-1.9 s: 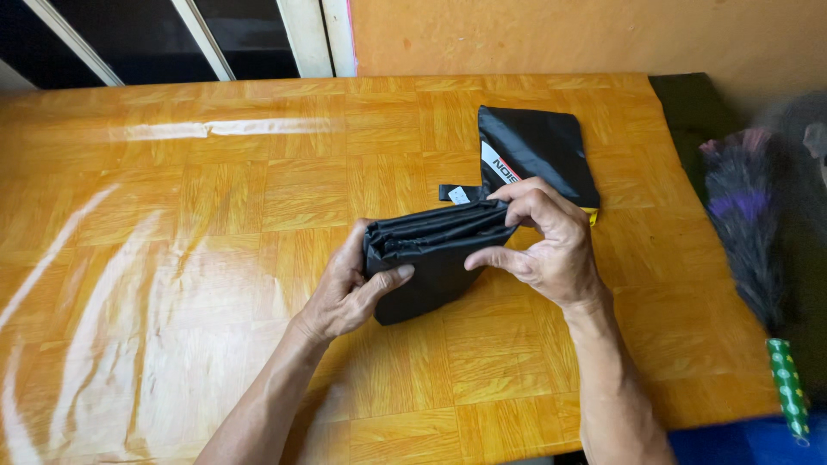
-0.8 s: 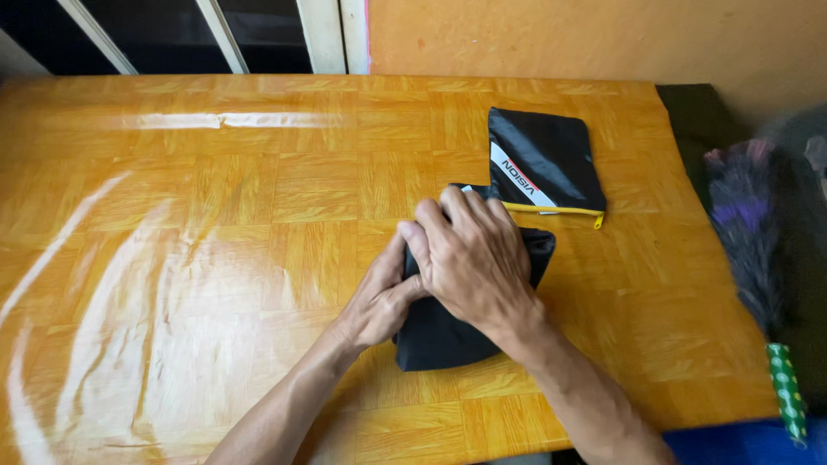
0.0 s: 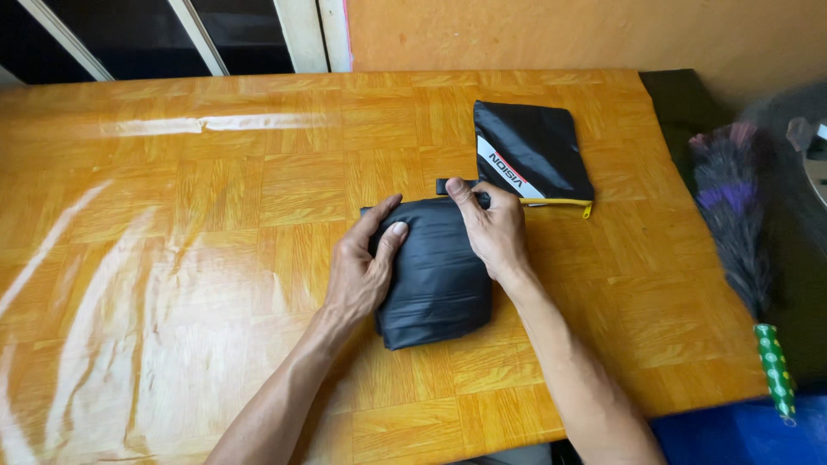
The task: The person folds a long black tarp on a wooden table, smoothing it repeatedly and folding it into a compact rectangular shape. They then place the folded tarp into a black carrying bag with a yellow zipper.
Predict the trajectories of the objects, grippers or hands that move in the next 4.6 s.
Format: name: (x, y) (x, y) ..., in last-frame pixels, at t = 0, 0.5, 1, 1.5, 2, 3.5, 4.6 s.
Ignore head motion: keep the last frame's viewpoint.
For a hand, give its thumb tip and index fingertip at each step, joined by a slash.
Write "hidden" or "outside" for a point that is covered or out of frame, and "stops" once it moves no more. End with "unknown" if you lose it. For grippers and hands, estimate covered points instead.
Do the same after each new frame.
folded black tarp: (433, 273) (420, 275) (417, 273) (412, 269) (411, 263) (444, 280) (444, 275)
left hand: (401, 224)/(399, 191) (397, 225)/(396, 197) (396, 216)/(397, 196) (393, 219)/(395, 202) (384, 214)/(366, 187) (500, 317)/(459, 227) (496, 321)/(458, 227)
right hand: (451, 171)/(464, 213) (408, 232)/(427, 197) (395, 247)/(422, 202) (374, 327)/(403, 220) (372, 332)/(412, 216) (453, 203)/(466, 232) (584, 432)/(583, 413)

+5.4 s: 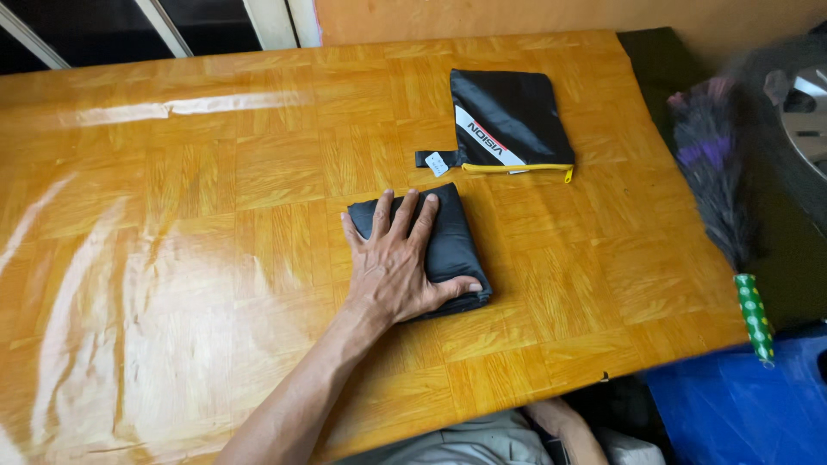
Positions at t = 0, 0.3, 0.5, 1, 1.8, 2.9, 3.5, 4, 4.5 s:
folded black tarp: (423, 253) (420, 250) (422, 253) (418, 251) (423, 249) (469, 234) (434, 197) (422, 220) (413, 221)
black carrying bag with yellow zipper: (509, 121) (509, 121) (509, 121) (509, 121) (509, 121) (410, 123) (377, 108) (362, 101) (345, 95)
left hand: (479, 287)/(434, 194) (476, 286)/(433, 195) (475, 289)/(434, 197) (470, 290)/(431, 197) (396, 184)/(383, 203) (389, 177)/(384, 175) (378, 163)/(368, 159) (387, 138)/(392, 130) (381, 130)/(386, 129)

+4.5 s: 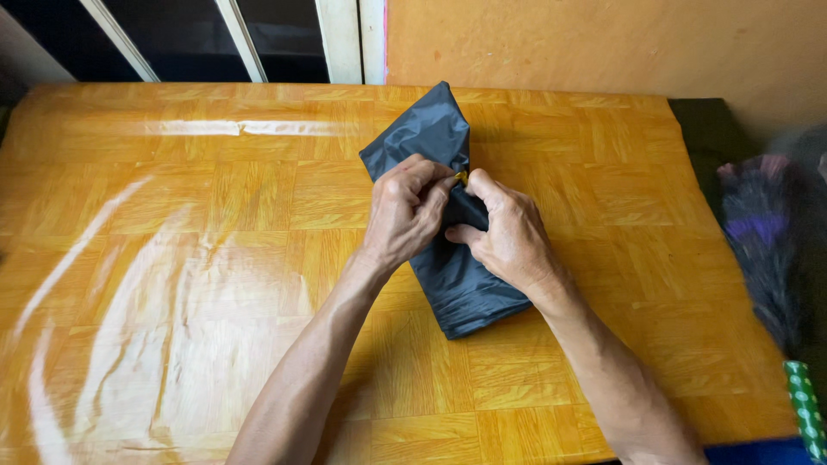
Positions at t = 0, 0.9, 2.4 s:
folded black tarp: (467, 265) (442, 268) (432, 270)
black carrying bag with yellow zipper: (420, 142) (419, 161) (424, 158)
right hand: (447, 230)/(464, 199) (448, 216)/(470, 183) (443, 220)/(459, 180)

